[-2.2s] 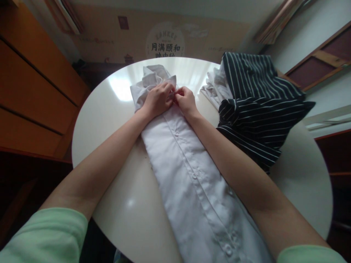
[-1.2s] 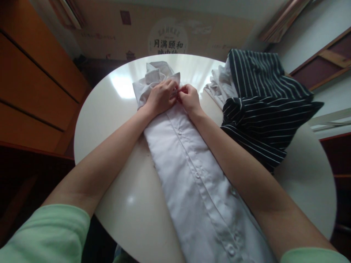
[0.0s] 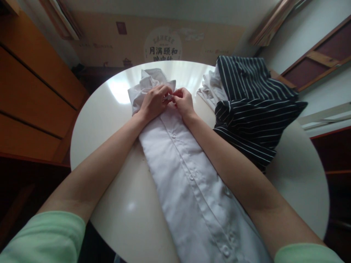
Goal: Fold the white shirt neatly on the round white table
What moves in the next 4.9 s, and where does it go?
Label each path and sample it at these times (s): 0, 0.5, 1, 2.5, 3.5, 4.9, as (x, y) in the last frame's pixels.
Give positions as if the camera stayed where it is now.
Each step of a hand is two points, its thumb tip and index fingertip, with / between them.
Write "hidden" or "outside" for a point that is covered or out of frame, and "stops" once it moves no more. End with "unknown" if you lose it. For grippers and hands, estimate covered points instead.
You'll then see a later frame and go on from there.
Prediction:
left hand: (169, 98)/(172, 96) (163, 89)/(167, 90) (175, 103)/(172, 102) (163, 86)/(162, 101) (161, 93)/(162, 98) (163, 94)/(163, 97)
right hand: (172, 96)/(173, 95) (177, 97)/(172, 93) (187, 92)/(180, 91) (158, 100)/(161, 104) (166, 97)/(167, 103) (166, 99)/(166, 103)

